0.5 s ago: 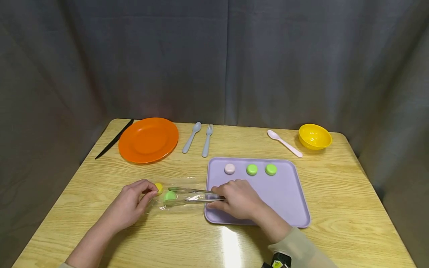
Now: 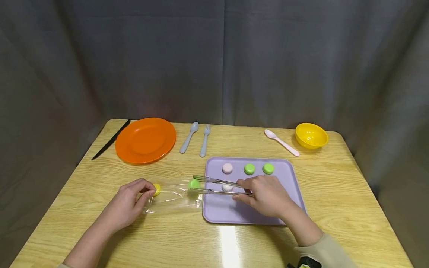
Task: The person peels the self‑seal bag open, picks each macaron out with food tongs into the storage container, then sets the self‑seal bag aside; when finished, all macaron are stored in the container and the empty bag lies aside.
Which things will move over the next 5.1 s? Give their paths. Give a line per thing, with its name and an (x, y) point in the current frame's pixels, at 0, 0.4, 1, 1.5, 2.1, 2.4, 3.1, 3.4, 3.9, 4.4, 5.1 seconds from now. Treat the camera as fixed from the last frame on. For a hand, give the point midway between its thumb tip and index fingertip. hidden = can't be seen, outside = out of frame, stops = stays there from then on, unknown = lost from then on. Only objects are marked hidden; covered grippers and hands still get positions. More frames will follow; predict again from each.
metal food tongs: (228, 187) (259, 185) (283, 190) (283, 192) (271, 189) (253, 190) (214, 191) (201, 191) (190, 192) (187, 191) (192, 193)
green macaron: (194, 184) (226, 177) (252, 182) (251, 187) stops
right hand: (237, 192) (268, 193) (289, 194) (289, 195) (276, 193) (261, 195) (225, 194) (213, 195) (200, 192) (196, 193) (204, 194)

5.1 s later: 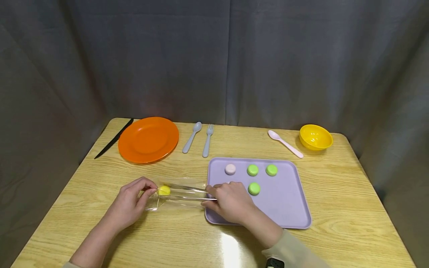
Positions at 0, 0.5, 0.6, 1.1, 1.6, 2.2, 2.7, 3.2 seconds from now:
metal food tongs: (195, 194) (223, 190) (230, 189) (264, 186) (294, 192) (311, 198) (312, 196) (332, 185)
yellow macaron: (164, 191) (191, 184) (197, 183) (229, 176) (258, 180) (276, 185) stops
right hand: (207, 195) (234, 194) (241, 195) (273, 194) (299, 198) (318, 206) (319, 207) (334, 199)

